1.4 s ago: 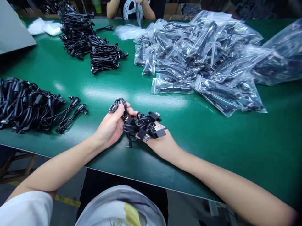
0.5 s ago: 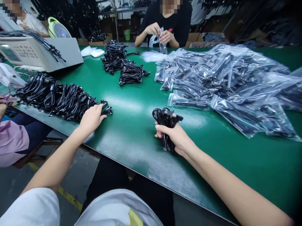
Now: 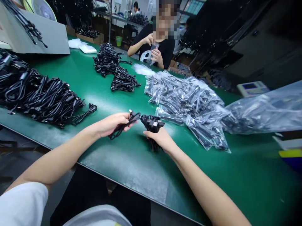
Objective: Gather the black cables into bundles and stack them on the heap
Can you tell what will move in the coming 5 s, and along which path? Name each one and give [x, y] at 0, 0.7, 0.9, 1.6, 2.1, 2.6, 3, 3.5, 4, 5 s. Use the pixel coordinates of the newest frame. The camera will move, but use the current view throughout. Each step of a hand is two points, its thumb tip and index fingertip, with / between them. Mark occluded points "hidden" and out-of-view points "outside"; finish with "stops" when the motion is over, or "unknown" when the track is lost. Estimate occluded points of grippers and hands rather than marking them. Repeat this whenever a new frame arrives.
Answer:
bundle of black cables: [152, 130] [119, 87] [124, 88] stops
coiled black cable: [124, 125] [123, 119] [125, 123] [145, 140] [144, 137] [143, 142] [142, 143] [142, 143] [139, 143] [139, 144]
left hand: [129, 125]/[133, 125] [127, 122]/[129, 116] [127, 119]/[128, 112] [139, 136]/[138, 127] [139, 135]/[139, 129] [139, 136]/[140, 128] [140, 138]/[143, 128] [137, 131]/[140, 125] [139, 136]/[139, 131] [137, 134]/[135, 128]
right hand: [143, 131]/[144, 129] [121, 96]/[122, 85] [130, 102]/[130, 98] [142, 148]/[142, 150] [143, 144]/[140, 148] [141, 143]/[137, 150] [141, 144]/[134, 149] [138, 148]/[135, 149] [138, 152]/[138, 154] [138, 153]/[138, 155]

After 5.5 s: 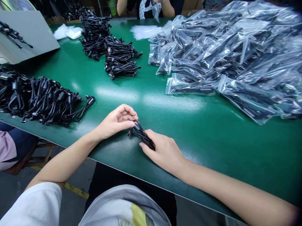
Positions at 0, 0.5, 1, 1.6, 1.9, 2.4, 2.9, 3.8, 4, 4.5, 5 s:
coiled black cable: [141, 134] [169, 135] [167, 142] [161, 140] [161, 141] [162, 141] [162, 141] [166, 139] [165, 139] [158, 143] [160, 145]
coiled black cable: hidden [88, 103] [149, 125] [147, 123] [145, 123] [146, 123] [148, 122] [143, 125] [144, 127] [144, 127] [149, 132]
left hand: [138, 127]/[136, 118] [97, 102]/[97, 96] [146, 108]/[141, 105] [142, 112]/[136, 107] [143, 113]/[136, 107] [142, 111]/[140, 105] [141, 110]/[143, 103] [141, 108]/[133, 104] [141, 111]/[132, 108] [143, 114]/[141, 102] [144, 112]/[148, 112]
right hand: [144, 143]/[144, 144] [150, 128]/[150, 129] [149, 129]/[143, 135] [145, 127]/[146, 136] [145, 128]/[145, 137] [145, 129]/[147, 137] [145, 128]/[143, 133] [150, 133]/[140, 128] [147, 140]/[143, 133] [141, 142]/[151, 141] [143, 139]/[139, 136]

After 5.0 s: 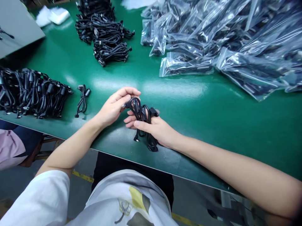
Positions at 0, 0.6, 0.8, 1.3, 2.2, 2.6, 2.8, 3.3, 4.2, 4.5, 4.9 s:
coiled black cable: [150, 127] [153, 126] [155, 123] [159, 135] [157, 117] [157, 118] [158, 118] [158, 120] [161, 124] stops
coiled black cable: [138, 116] [139, 121] [144, 121] [151, 135] [150, 118] [150, 119] [150, 119] [149, 120] [153, 123] stops
coiled black cable: [83, 100] [83, 100] [83, 100] [93, 96] [132, 96] [132, 97] [132, 96] [129, 99] [139, 105] stops
left hand: [132, 95]/[136, 95] [136, 108]/[143, 99] [129, 107]/[134, 94] [97, 94]/[99, 88] [127, 92]/[122, 88] [127, 91]/[120, 89] [126, 90]/[121, 85] [118, 86]/[126, 78] [131, 100]/[134, 89] [131, 98]/[137, 89] [130, 98]/[137, 88]
right hand: [131, 123]/[128, 121] [136, 113]/[134, 122] [133, 123]/[135, 118] [135, 135]/[134, 133] [136, 110]/[140, 115] [136, 112]/[140, 116] [137, 113]/[138, 115] [138, 113]/[139, 117] [137, 117]/[139, 119] stops

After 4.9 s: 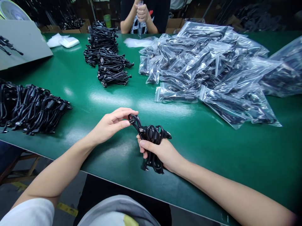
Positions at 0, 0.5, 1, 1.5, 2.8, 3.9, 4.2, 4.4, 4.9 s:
coiled black cable: [159, 148] [160, 141] [169, 130] [179, 123] [163, 141] [161, 142] [155, 141] stops
coiled black cable: [152, 147] [155, 141] [161, 129] [171, 123] [157, 140] [153, 140] [150, 141] stops
coiled black cable: [139, 129] [129, 129] [148, 128] [158, 120] [152, 137] [146, 137] stops
coiled black cable: hidden hidden hidden hidden [143, 129] [137, 136] [137, 134] stops
left hand: [132, 122]/[139, 114] [125, 113]/[132, 105] [141, 132]/[138, 129] [141, 144]/[141, 138] [139, 122]/[138, 116] [139, 125]/[131, 125] [135, 123]/[135, 122] [136, 123]/[136, 122] [136, 121]/[133, 122]
right hand: [137, 140]/[136, 139] [144, 133]/[137, 127] [150, 120]/[147, 119] [162, 110]/[158, 108] [144, 133]/[139, 134] [138, 144]/[137, 141] [139, 141]/[141, 144] stops

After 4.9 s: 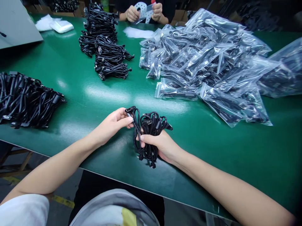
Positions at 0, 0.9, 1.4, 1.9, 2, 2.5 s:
coiled black cable: [155, 137] [168, 130] [170, 127] [180, 140] [178, 136] [160, 118]
coiled black cable: [150, 137] [161, 128] [163, 126] [172, 135] [171, 131] [153, 119]
coiled black cable: [146, 136] [156, 128] [158, 126] [165, 131] [163, 128] [149, 121]
coiled black cable: [137, 129] [147, 123] [151, 119] [151, 119] [148, 118] [143, 118]
left hand: [137, 118]/[134, 118] [144, 146]/[137, 137] [143, 140]/[142, 134] [142, 133]/[140, 132] [142, 133]/[141, 131] [138, 133]/[143, 111]
right hand: [139, 138]/[142, 140] [144, 129]/[146, 128] [146, 127]/[147, 125] [143, 133]/[145, 132] [143, 133]/[145, 132] [136, 121]/[139, 115]

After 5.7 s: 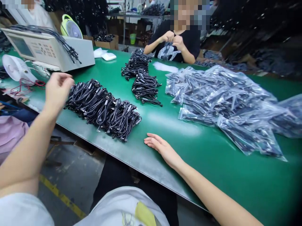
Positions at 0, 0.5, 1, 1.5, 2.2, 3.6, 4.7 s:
coiled black cable: hidden [144, 120] [198, 147] [183, 142] [183, 142] [183, 143] [207, 147]
left hand: [80, 83]/[84, 83] [149, 116]/[149, 118] [198, 148]/[187, 142] [187, 141]/[181, 139] [185, 139]/[179, 135] [184, 132]/[184, 133] [187, 155]/[182, 151]
right hand: [149, 136]/[145, 134] [166, 151]/[157, 142] [189, 151]/[187, 153] [178, 149]/[179, 152] [178, 149]/[177, 151] [178, 151]/[177, 154] [205, 139]/[205, 144]

